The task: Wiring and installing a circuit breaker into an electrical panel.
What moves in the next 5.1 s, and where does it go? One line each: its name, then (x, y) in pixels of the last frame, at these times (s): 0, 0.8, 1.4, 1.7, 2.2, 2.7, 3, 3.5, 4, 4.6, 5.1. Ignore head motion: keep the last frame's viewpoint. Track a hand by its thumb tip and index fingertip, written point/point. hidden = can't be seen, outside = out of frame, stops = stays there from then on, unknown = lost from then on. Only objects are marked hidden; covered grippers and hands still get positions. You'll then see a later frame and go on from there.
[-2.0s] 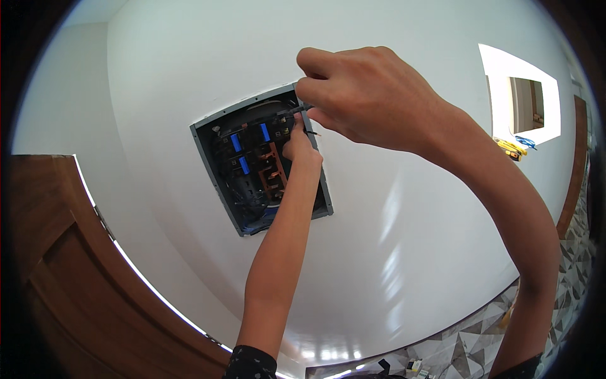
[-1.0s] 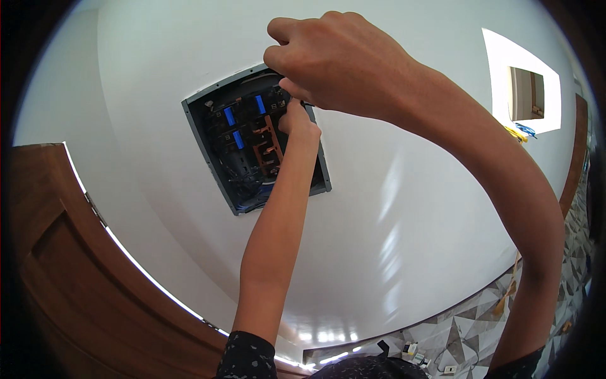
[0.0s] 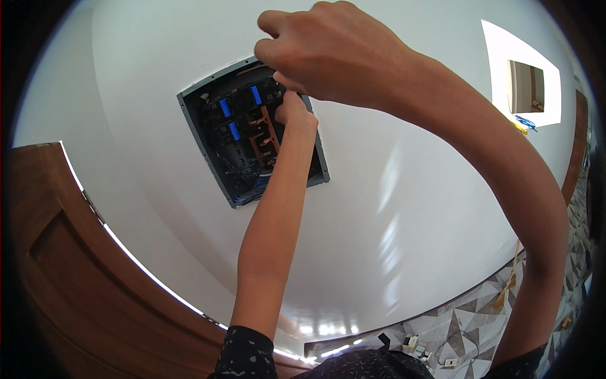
black and orange screwdriver: hidden hidden hidden hidden hidden hidden hidden hidden hidden (471, 187) (455, 230)
black insulated wire: hidden hidden hidden hidden hidden hidden hidden (291, 88) (295, 84) (287, 88) (283, 77)
left hand: (292, 79)/(289, 95) (294, 77)/(289, 92) (289, 77)/(287, 90) (289, 75)/(287, 91) (286, 77)/(287, 94) (290, 77)/(287, 93) (289, 75)/(289, 91) (288, 75)/(290, 89) (293, 72)/(296, 86) (289, 89)/(299, 84) (255, 79)/(263, 72)
right hand: (287, 65)/(294, 59) (258, 70)/(263, 73) (251, 86)/(248, 73) (251, 79)/(245, 70) (239, 72)/(245, 63) (247, 65)/(251, 57) (248, 69)/(245, 63) (248, 67)/(243, 63) (269, 45)/(271, 44) (500, 217)/(512, 211) (484, 247)/(487, 242)

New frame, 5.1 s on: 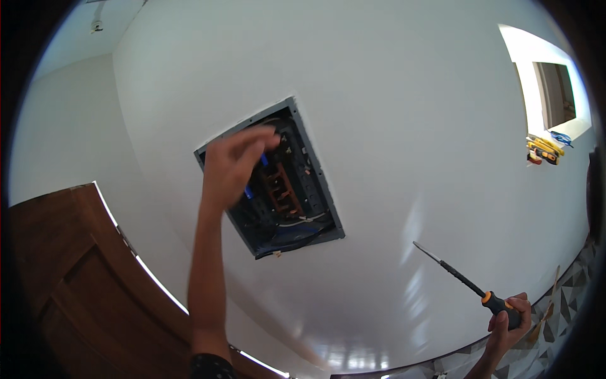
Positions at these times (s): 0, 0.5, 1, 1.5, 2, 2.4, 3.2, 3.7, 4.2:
black and orange screwdriver: (475, 289) (455, 301) (436, 308) (426, 316) (430, 319) (445, 321) (453, 318) (461, 290) (489, 235)
black insulated wire: (289, 135) (292, 125) (299, 128) (303, 131) (290, 139) (290, 139) (303, 139) (309, 135) (307, 130)
left hand: (259, 141)/(269, 131) (284, 125)/(291, 126) (295, 127)/(297, 129) (295, 134)/(297, 129) (321, 191)/(305, 153) (317, 180)/(323, 168) (303, 148)/(312, 143) (310, 139)/(318, 136) (310, 133)/(318, 133)
right hand: (502, 311)/(509, 302) (485, 316)/(494, 305) (465, 322)/(478, 308) (455, 326)/(472, 314) (457, 323)/(466, 312) (471, 324)/(475, 316) (474, 328)/(486, 316) (485, 302)/(488, 296) (516, 264)/(525, 250)

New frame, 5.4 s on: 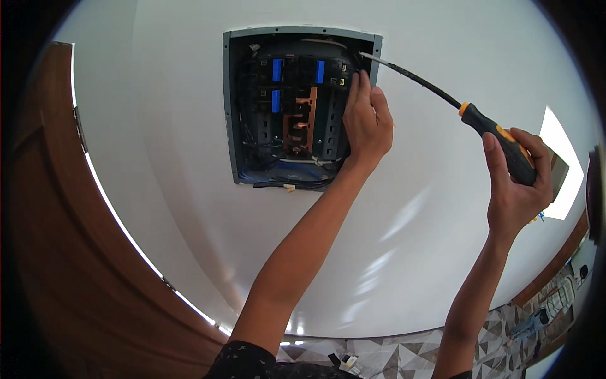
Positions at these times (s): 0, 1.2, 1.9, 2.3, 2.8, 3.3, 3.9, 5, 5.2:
black and orange screwdriver: (460, 107) (445, 101) (447, 112) (440, 110) (448, 106) (469, 114) (488, 150) (471, 152) (467, 138)
black insulated wire: (361, 70) (360, 67) (357, 64) (357, 63) (359, 64) (353, 73) (356, 93) (357, 74) (359, 73)
left hand: (375, 88)/(359, 72) (359, 68)/(365, 76) (357, 63)/(357, 67) (359, 66)/(360, 73) (362, 67)/(363, 75) (353, 80)/(344, 74) (355, 96)/(354, 98) (350, 77)/(350, 69) (353, 76)/(351, 71)
right hand: (487, 135)/(510, 132) (470, 126)/(494, 122) (467, 138)/(490, 138) (462, 134)/(484, 134) (471, 130)/(495, 128) (488, 140)/(516, 137) (496, 174)/(522, 177) (485, 184)/(508, 180) (482, 170)/(508, 165)

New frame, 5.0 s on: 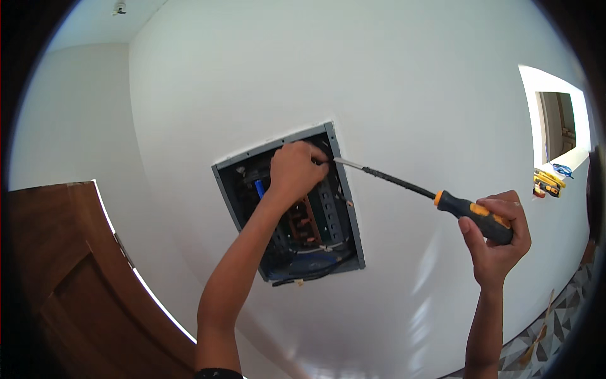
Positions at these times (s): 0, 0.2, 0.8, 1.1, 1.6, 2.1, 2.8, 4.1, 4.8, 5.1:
black and orange screwdriver: (436, 197) (426, 186) (435, 166) (436, 161) (420, 134) (389, 139) (362, 173) (307, 185) (343, 196) (355, 201)
left hand: (322, 166)/(321, 157) (325, 164)/(322, 159) (327, 161)/(330, 154) (322, 160)/(325, 157) (334, 196)/(330, 186) (341, 158)/(342, 158) (336, 150)/(341, 154) (332, 147)/(336, 149) stops
right hand: (462, 219)/(485, 204) (453, 208)/(477, 190) (467, 190)/(490, 170) (469, 181)/(491, 162) (459, 151)/(477, 127) (430, 151)/(445, 125) (391, 174)/(397, 145) (301, 190)/(302, 171) (351, 206)/(360, 194) (366, 216)/(379, 203)

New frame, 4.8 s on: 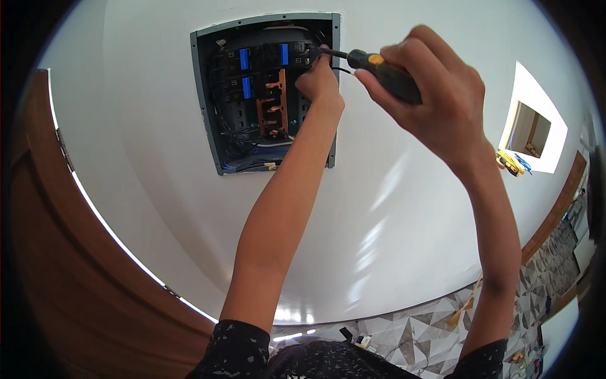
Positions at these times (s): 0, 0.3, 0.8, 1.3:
black and orange screwdriver: (367, 63) (371, 75) (376, 75) (360, 25)
right hand: (369, 77)/(390, 62) (376, 95)/(399, 81) (378, 93)/(403, 80) (349, 42)/(372, 23)

